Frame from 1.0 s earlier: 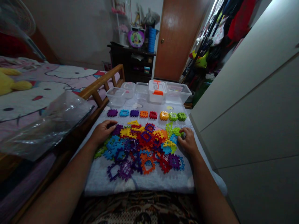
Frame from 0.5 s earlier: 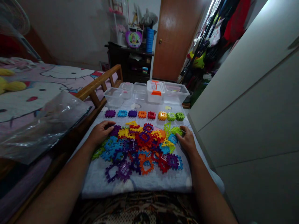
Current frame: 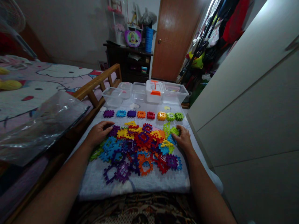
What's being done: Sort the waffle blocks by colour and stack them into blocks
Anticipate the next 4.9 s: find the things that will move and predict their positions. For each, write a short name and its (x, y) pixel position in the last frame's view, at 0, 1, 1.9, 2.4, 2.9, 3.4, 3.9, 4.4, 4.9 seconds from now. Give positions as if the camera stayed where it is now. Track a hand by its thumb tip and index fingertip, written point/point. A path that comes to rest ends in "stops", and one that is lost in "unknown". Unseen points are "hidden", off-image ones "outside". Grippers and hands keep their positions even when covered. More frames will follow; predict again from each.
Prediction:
lime green waffle block: (175, 131) (172, 114) stops
yellow triangular waffle piece: (166, 144) (166, 144) (166, 144) (166, 144) (167, 142) (176, 133) stops
light blue waffle block: (164, 149) (164, 149) (164, 149) (164, 149) (164, 149) (164, 149) (165, 147) (166, 141) (169, 140)
right hand: (173, 134)/(176, 127) (172, 118)/(172, 108) (172, 118)/(168, 109) (173, 139)/(171, 136) (170, 145)/(166, 139) (176, 136)/(178, 133) (164, 153)/(164, 147) (169, 140)/(166, 136) (175, 144)/(173, 137)

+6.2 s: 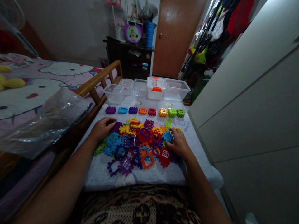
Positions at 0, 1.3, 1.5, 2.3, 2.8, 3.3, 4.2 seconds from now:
light blue waffle block: (168, 137) (157, 135) (154, 137) (124, 109) stops
left hand: (116, 124)/(116, 121) (148, 141)/(150, 126) (151, 145)/(155, 130) (125, 116)/(126, 108) (123, 112)/(123, 108) (124, 112)/(123, 108) (139, 123)/(144, 121)
right hand: (167, 142)/(168, 131) (160, 141)/(160, 123) (157, 143)/(156, 122) (178, 128)/(183, 118) (180, 129)/(182, 124) (179, 130)/(181, 125) (179, 130)/(180, 126)

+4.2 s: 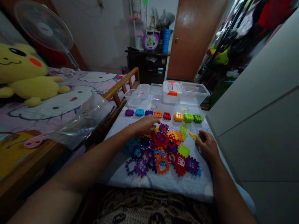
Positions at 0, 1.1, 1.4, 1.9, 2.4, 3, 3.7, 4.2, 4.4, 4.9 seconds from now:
dark purple waffle block: (164, 128) (176, 131) (176, 131) (175, 133) (173, 132) (174, 130) (166, 131) (166, 131) (166, 131) (165, 128)
left hand: (154, 127)/(159, 125) (170, 135)/(174, 135) (165, 137)/(172, 130) (159, 139)/(163, 140) (165, 128)/(167, 129) (163, 136)/(168, 127) (164, 135)/(167, 127) (165, 135)/(167, 127) (165, 135)/(166, 127) (163, 132)/(166, 122)
right hand: (196, 137)/(197, 133) (179, 135)/(179, 126) (178, 131)/(176, 125) (180, 138)/(175, 129) (180, 137)/(172, 128) (179, 135)/(175, 127) (171, 134)/(167, 126) (173, 133)/(169, 126) (173, 134)/(169, 127) (176, 133)/(172, 126)

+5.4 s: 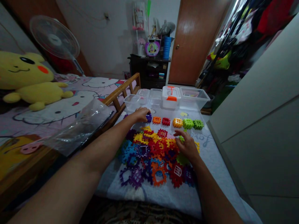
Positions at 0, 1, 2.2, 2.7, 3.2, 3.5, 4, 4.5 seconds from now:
red waffle block: (162, 133) (162, 133) (162, 133) (162, 133) (172, 132) (171, 134) (171, 132) (166, 135)
left hand: (145, 121)/(150, 115) (146, 123)/(152, 115) (136, 131)/(137, 129) (135, 133)/(136, 129) stops
right hand: (177, 139)/(174, 132) (177, 140)/(173, 133) (168, 138)/(164, 135) (165, 137)/(165, 137) (176, 128)/(173, 129) (174, 131)/(172, 129) (161, 152)/(162, 144) (167, 136)/(165, 136)

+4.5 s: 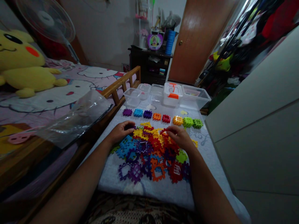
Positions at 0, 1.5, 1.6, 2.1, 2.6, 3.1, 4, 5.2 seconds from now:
red waffle block: (167, 132) (170, 130) (170, 130) (170, 130) (169, 130) (170, 130) (166, 117) (166, 117)
right hand: (168, 133)/(165, 133) (170, 132)/(171, 129) (170, 132)/(171, 129) (170, 133)/(171, 129) (169, 133)/(172, 130) (169, 134)/(172, 131) (166, 120)/(168, 116) (176, 123)/(175, 118)

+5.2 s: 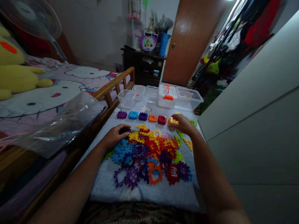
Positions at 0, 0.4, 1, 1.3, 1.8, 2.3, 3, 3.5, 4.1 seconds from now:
lime green waffle block: (183, 122) (183, 122) (183, 122) (183, 123) (182, 123) (181, 122) (181, 122) (186, 122) (192, 123)
right hand: (171, 125)/(170, 119) (183, 135)/(181, 133) (178, 135)/(178, 130) (182, 131)/(181, 126) (183, 129)/(178, 117) (181, 127)/(180, 121) (181, 127)/(179, 121) (186, 126)/(182, 122) (187, 139)/(182, 134)

